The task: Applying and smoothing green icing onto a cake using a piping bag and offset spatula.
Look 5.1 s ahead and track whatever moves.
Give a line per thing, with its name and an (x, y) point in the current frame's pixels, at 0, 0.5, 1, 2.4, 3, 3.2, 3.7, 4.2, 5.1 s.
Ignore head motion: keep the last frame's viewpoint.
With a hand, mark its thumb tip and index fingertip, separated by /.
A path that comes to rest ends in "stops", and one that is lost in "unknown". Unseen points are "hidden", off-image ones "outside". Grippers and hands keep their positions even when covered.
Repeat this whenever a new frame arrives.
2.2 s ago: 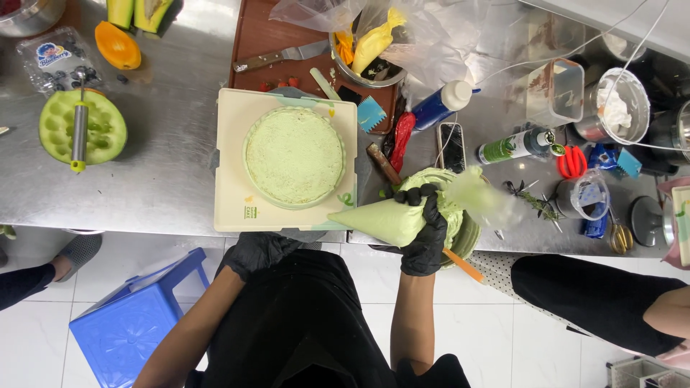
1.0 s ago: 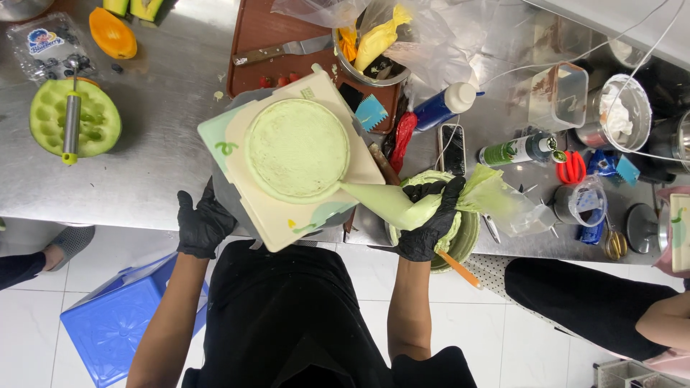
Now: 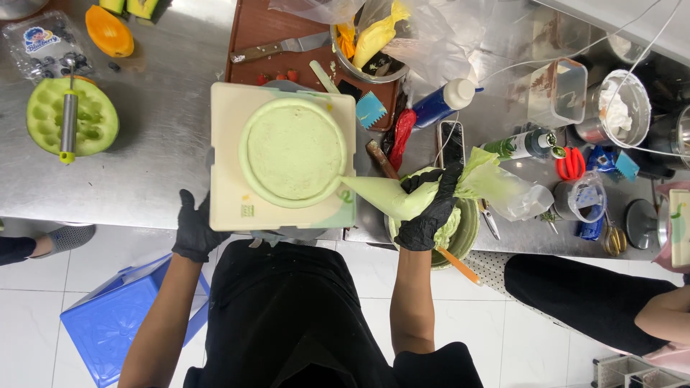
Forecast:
green icing piping bag: (420, 196) (433, 197) (405, 196) (415, 139) (410, 126) (407, 118) (400, 105) (423, 95) (368, 130)
left hand: (185, 187)/(228, 177) (194, 189)/(241, 185) (213, 199)/(253, 195) (208, 193)/(245, 186) (178, 183)/(227, 174) (200, 187)/(243, 181) (207, 184)/(249, 186) (199, 186)/(245, 189) (191, 186)/(238, 185)
right hand: (452, 171)/(440, 171) (480, 173)/(453, 171) (426, 177)/(411, 165) (412, 137)/(414, 129) (402, 121)/(396, 122) (397, 114)/(389, 119) (392, 105)/(381, 112) (416, 89)/(403, 94) (333, 152)/(327, 156)

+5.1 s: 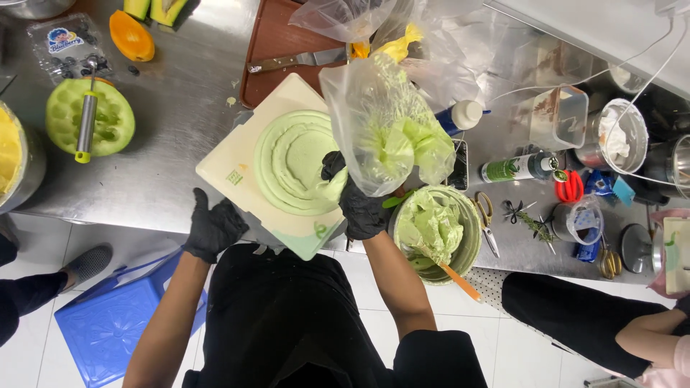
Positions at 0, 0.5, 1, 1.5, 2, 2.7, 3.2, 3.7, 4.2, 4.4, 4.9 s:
green icing piping bag: (377, 140) (392, 116) (337, 99) (365, 100) (496, 116) (400, 42) (326, 45) stops
green cake on square board: (304, 163) (309, 162) (307, 175) (305, 169) (307, 166) (294, 169) (288, 160) (280, 158) stops
long icing spatula with wooden handle: (341, 101) (341, 101) (341, 101) (341, 101) (341, 101) (341, 101) (374, 118) (463, 147) (464, 288) (459, 301) (463, 306)
left hand: (199, 189)/(245, 190) (199, 190)/(241, 188) (203, 192)/(248, 191) (214, 196)/(254, 199) (189, 180)/(236, 183) (203, 188)/(237, 187) (239, 195)/(269, 194) (245, 200)/(269, 201) (311, 232)/(329, 241) (348, 255)/(356, 263) (363, 257)/(373, 245)
right hand: (342, 161)/(335, 164) (393, 149)/(382, 135) (349, 132)/(349, 119) (358, 139)/(377, 122) (503, 110)/(481, 108) (417, 92)/(407, 91) (369, 145)/(373, 139) (434, 183)/(433, 179) (418, 312)/(419, 296) (414, 319)/(425, 306) (406, 311)/(417, 303)

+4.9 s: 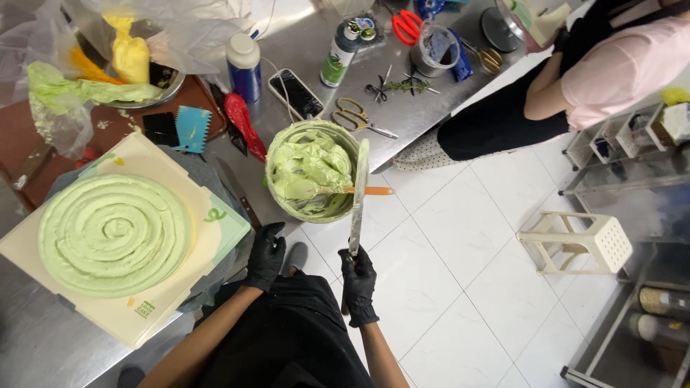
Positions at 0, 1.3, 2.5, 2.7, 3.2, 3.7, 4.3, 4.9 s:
long icing spatula with wooden handle: (357, 221) (268, 299) (202, 313) (205, 311) (227, 302) (276, 284) (199, 314) (202, 311)
grey-blue cloth: (216, 278) (182, 285) (191, 274) (196, 272) (199, 268) (191, 271) (178, 288) (193, 275)
left hand: (284, 241)/(284, 224) (193, 314)/(178, 314) (198, 285)/(180, 284) (195, 283)/(183, 283) (190, 281)/(176, 281) (174, 286)/(160, 283) (184, 314)/(174, 318) (195, 298)/(186, 286)
right hand: (344, 256)/(351, 241) (320, 271)/(300, 255) (223, 298)/(202, 280) (236, 297)/(214, 277) (271, 289)/(248, 270) (338, 268)/(317, 251) (236, 298)/(212, 278) (232, 294)/(235, 288)

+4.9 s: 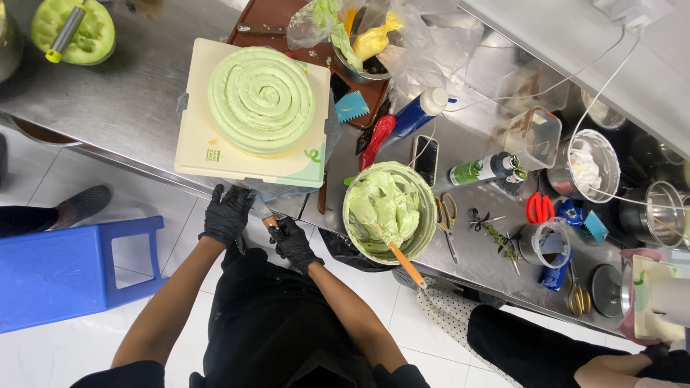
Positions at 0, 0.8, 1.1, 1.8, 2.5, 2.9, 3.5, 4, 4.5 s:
long icing spatula with wooden handle: (263, 211) (285, 231) (297, 241) (262, 211) (267, 219) (276, 227) (288, 243) (311, 250) (284, 232)
left hand: (248, 206)/(252, 193) (246, 196)/(247, 182) (246, 193)/(246, 185) (233, 196)/(227, 189) (259, 209)/(254, 188) (254, 205)/(255, 192) (248, 205)/(253, 194) (255, 200)/(254, 189) (242, 202)/(240, 195)
right hand: (269, 229)/(273, 228) (301, 259)/(304, 257) (323, 277)/(326, 273) (275, 238)/(276, 227) (276, 242)/(274, 231) (290, 253)/(287, 241) (309, 276)/(307, 263) (340, 294)/(338, 282) (302, 261)/(299, 248)

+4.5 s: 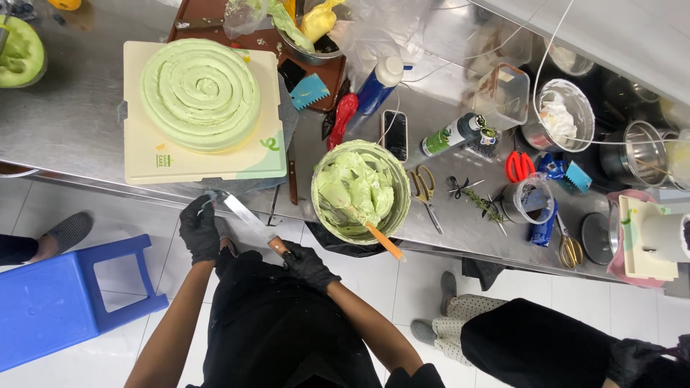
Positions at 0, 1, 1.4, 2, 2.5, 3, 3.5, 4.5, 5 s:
long icing spatula with wooden handle: (262, 230) (269, 235) (270, 234) (272, 236) (271, 235) (274, 241) stops
grey-blue cloth: (226, 189) (235, 189) (236, 188) (233, 190) (241, 188) (240, 196) (244, 194) (242, 192) (238, 190)
left hand: (212, 205)/(208, 198) (220, 202)/(218, 192) (216, 205)/(220, 192) (218, 205)/(218, 196) (231, 204)/(229, 196) (220, 200)/(219, 194) (230, 209)/(229, 200) (234, 211)/(233, 199) (222, 208)/(219, 195)
right hand: (284, 256)/(280, 243) (295, 263)/(290, 254) (297, 262)/(293, 255) (297, 264)/(293, 257) (300, 266)/(296, 258) (301, 269)/(297, 262) (301, 272)/(299, 263) (301, 268)/(298, 262) (309, 267)/(305, 262)

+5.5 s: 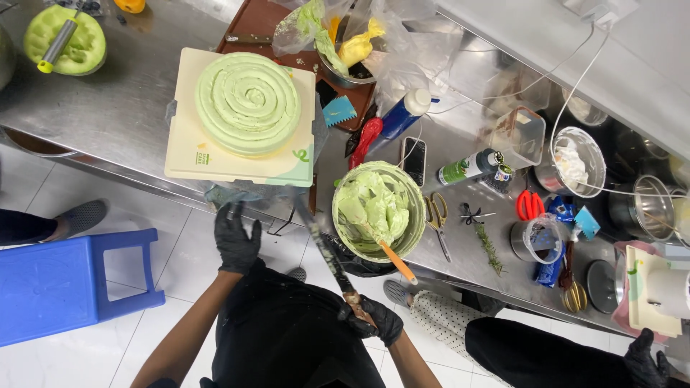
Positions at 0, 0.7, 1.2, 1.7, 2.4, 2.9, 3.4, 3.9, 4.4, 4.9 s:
green cake on square board: (247, 106) (247, 106) (254, 109) (252, 111) (269, 115) (264, 117) (260, 118) (260, 119) (264, 116) (264, 112)
long icing spatula with wooden handle: (335, 267) (366, 211) (347, 168) (301, 115) (299, 121) (318, 126) (279, 118) (278, 116) (303, 124) (295, 135)
left hand: (257, 220)/(241, 203) (295, 213)/(294, 198) (247, 201)/(253, 192) (166, 147)/(194, 149) (186, 136)/(219, 159) (176, 129)/(212, 149) (177, 128)/(214, 151) (178, 132)/(213, 151) (182, 126)/(216, 141) (170, 119)/(209, 142)
right hand: (361, 303)/(344, 301) (352, 278)/(337, 259) (350, 227)/(362, 196) (315, 165)/(320, 136) (310, 170)/(312, 141) (334, 175)/(333, 145) (310, 158)/(301, 127) (302, 160)/(296, 126) (317, 173)/(316, 145) (315, 184)/(310, 154)

